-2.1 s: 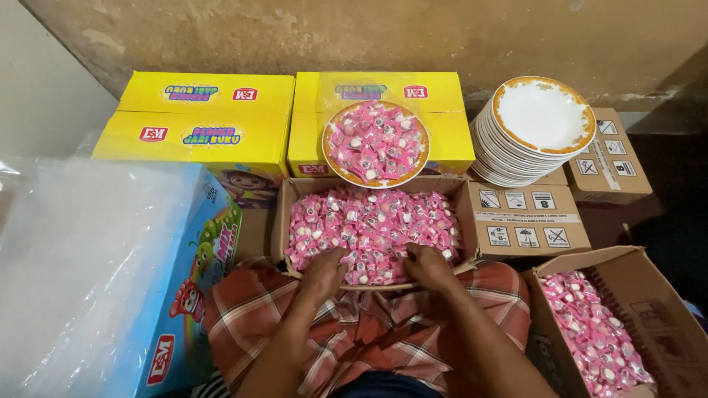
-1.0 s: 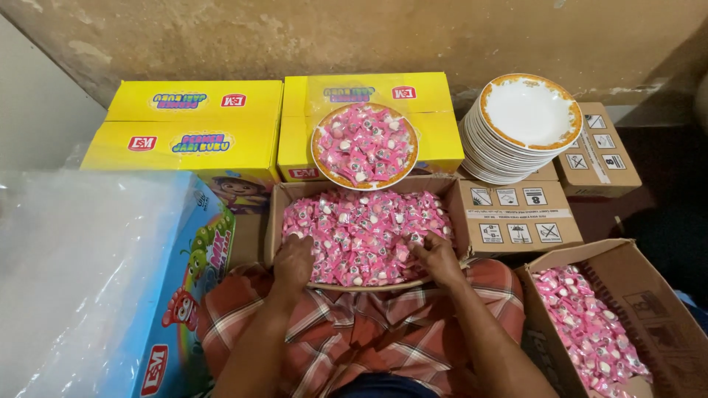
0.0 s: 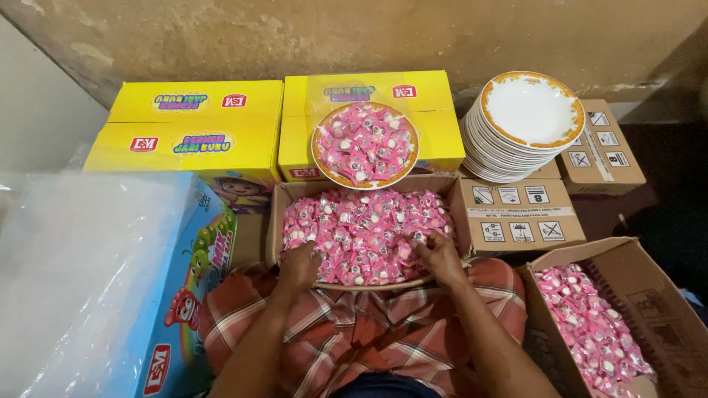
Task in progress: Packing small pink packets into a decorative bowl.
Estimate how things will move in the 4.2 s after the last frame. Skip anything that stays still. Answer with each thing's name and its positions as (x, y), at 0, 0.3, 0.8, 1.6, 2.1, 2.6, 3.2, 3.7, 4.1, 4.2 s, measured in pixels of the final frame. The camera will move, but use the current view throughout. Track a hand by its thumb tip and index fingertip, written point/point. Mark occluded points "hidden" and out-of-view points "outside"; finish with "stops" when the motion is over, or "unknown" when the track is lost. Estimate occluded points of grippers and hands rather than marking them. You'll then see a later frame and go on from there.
handful of pink packets: (314, 250) (308, 212) (340, 152) hidden hidden hidden hidden hidden hidden hidden
handful of pink packets: (418, 239) (426, 208) (407, 147) hidden hidden hidden hidden hidden hidden hidden
handful of pink packets: hidden hidden hidden hidden hidden (306, 245) (301, 242) (335, 163) (347, 138) (348, 137)
handful of pink packets: hidden hidden hidden hidden hidden (416, 244) (425, 237) (400, 163) (394, 156) (393, 157)
left hand: (319, 256)/(318, 249) (317, 218)/(313, 209) (351, 163)/(342, 150) (334, 164)/(319, 152) (325, 265)/(326, 250) (314, 247)/(307, 239) (306, 242)/(307, 236) (343, 165)/(343, 156) (343, 141)/(348, 122) (346, 140)/(350, 122)
right hand: (406, 246)/(407, 240) (418, 216)/(419, 207) (397, 153)/(405, 146) (410, 159)/(408, 143) (402, 259)/(402, 244) (404, 248)/(412, 234) (416, 238)/(419, 231) (396, 165)/(403, 158) (393, 150)/(394, 147) (391, 152)/(393, 149)

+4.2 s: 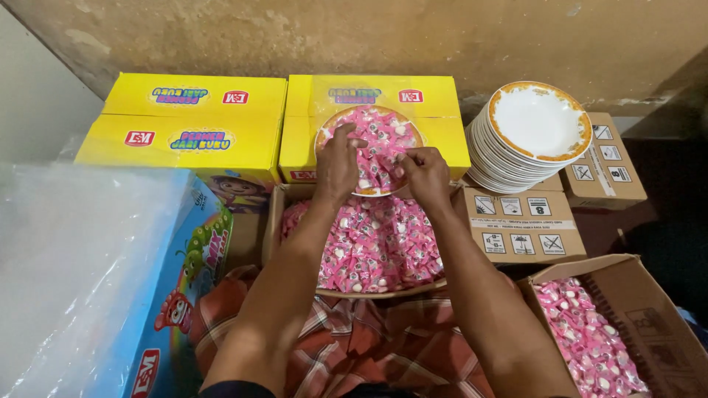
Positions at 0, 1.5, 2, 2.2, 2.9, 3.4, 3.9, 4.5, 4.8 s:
left hand: (352, 146)/(357, 128) (350, 160)/(343, 148) (350, 160)/(347, 141) (351, 160)/(347, 142) (351, 161)/(347, 143) (352, 163)/(347, 147) (348, 196)/(347, 167) (338, 277)/(341, 268) (339, 282)/(340, 274)
right hand: (398, 160)/(400, 157) (353, 183)/(358, 153) (351, 179)/(356, 153) (351, 182)/(361, 148) (349, 178)/(356, 154) (353, 198)/(360, 166) (404, 241)/(407, 226) (382, 286)/(387, 263) (380, 293)/(374, 278)

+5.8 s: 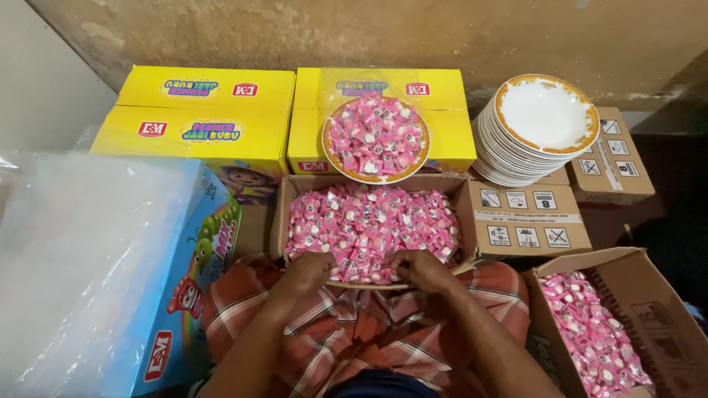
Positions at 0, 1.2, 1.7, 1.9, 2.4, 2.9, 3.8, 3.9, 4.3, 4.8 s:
handful of pink packets: (331, 268) (363, 153) (351, 133) (360, 140) hidden hidden hidden hidden hidden hidden
handful of pink packets: (397, 266) (407, 156) (420, 142) (415, 145) hidden hidden hidden hidden hidden hidden
left hand: (327, 271)/(333, 267) (364, 159)/(364, 151) (359, 139)/(352, 128) (370, 145)/(363, 144) (372, 174)/(369, 154) (373, 176)/(371, 158) (355, 189)/(325, 138) (354, 186)/(324, 136) (354, 182)/(327, 139) (361, 180)/(327, 128)
right hand: (395, 272)/(391, 268) (406, 156)/(406, 147) (419, 144)/(421, 136) (406, 149)/(413, 143) (402, 170)/(400, 155) (392, 177)/(391, 156) (402, 180)/(430, 131) (403, 183)/(430, 132) (415, 174)/(432, 134) (411, 176)/(428, 132)

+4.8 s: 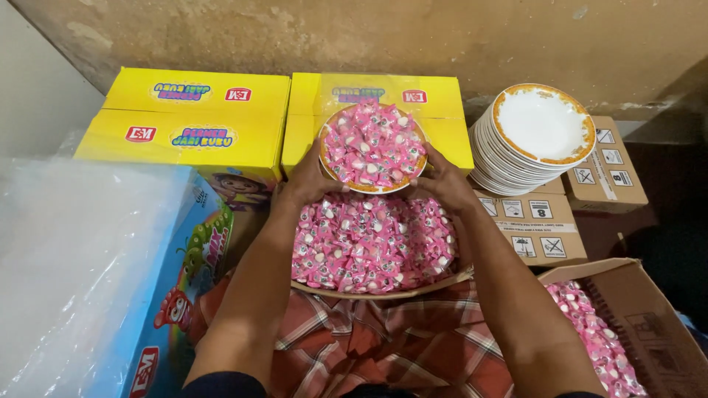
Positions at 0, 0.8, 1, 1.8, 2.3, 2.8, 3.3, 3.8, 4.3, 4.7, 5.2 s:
left hand: (357, 190)/(322, 136) (357, 190)/(325, 142) (356, 191)/(323, 143) (357, 191)/(324, 143) (338, 176)/(305, 141) (339, 166)/(322, 140) (332, 162)/(323, 158) (336, 164)/(325, 163) (340, 172)/(326, 168) (361, 180)/(325, 169) (316, 167)/(318, 162)
right hand: (408, 186)/(426, 141) (408, 184)/(413, 162) (403, 184)/(410, 161) (403, 174)/(414, 146) (421, 163)/(435, 142) (417, 165)/(417, 151) (418, 165)/(424, 164) (412, 174)/(420, 171) (407, 174)/(414, 172) (395, 176)/(414, 172) (421, 173)/(421, 179)

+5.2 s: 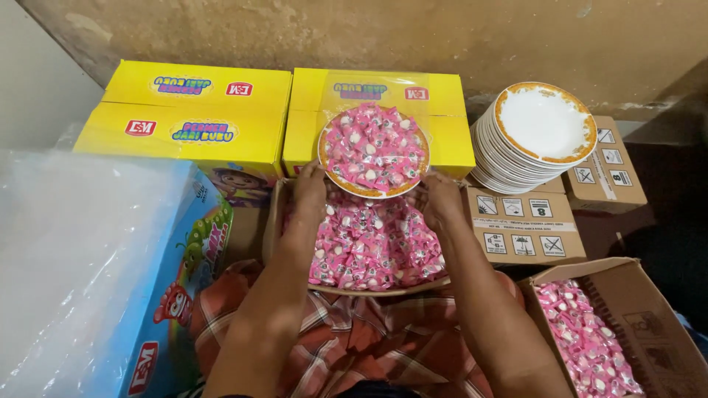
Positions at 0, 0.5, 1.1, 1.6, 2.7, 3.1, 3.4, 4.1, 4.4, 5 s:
left hand: (318, 165)/(320, 160) (332, 176)/(314, 158) (336, 180)/(335, 175) (357, 184)/(348, 177) (358, 156)/(326, 168) (352, 157)/(313, 158) (345, 167)/(319, 143) (362, 148)/(359, 148) (365, 156)/(362, 154) (349, 176)/(340, 159)
right hand: (424, 172)/(424, 178) (421, 178)/(436, 163) (415, 175)/(427, 174) (382, 203)/(379, 176) (367, 215)/(368, 186) (367, 205)/(374, 171) (362, 208)/(367, 175) (365, 213)/(368, 178) (365, 196)/(366, 167) (376, 210)/(382, 176)

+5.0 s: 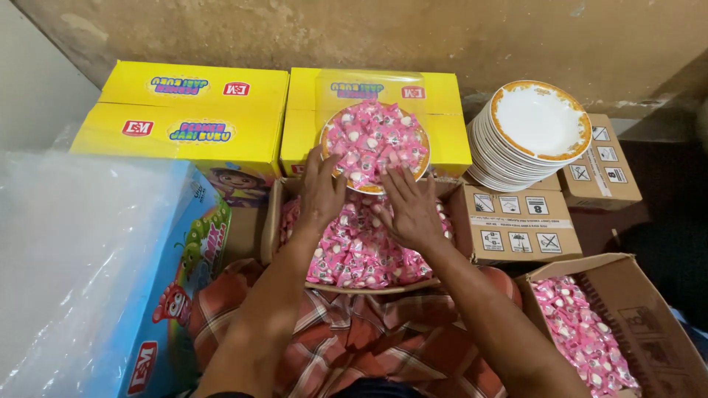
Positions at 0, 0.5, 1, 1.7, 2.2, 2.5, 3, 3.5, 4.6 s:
clear plastic bag: (373, 96) (374, 98) (377, 94) (369, 95) (368, 94) (373, 95) (372, 96) (370, 136) (371, 158)
left hand: (347, 174)/(338, 157) (349, 185)/(330, 147) (338, 173)/(338, 174) (334, 166)/(334, 168) (336, 167)/(337, 168) (337, 171)/(334, 163) (337, 171)/(336, 167) (350, 201)/(359, 204) (378, 223)/(381, 226)
right hand: (374, 207)/(380, 174) (417, 177)/(443, 154) (417, 171)/(420, 169) (389, 178)/(399, 172) (402, 177)/(410, 173) (394, 178)/(406, 171) (390, 180)/(400, 173) (388, 179)/(403, 169) (387, 174)/(399, 164)

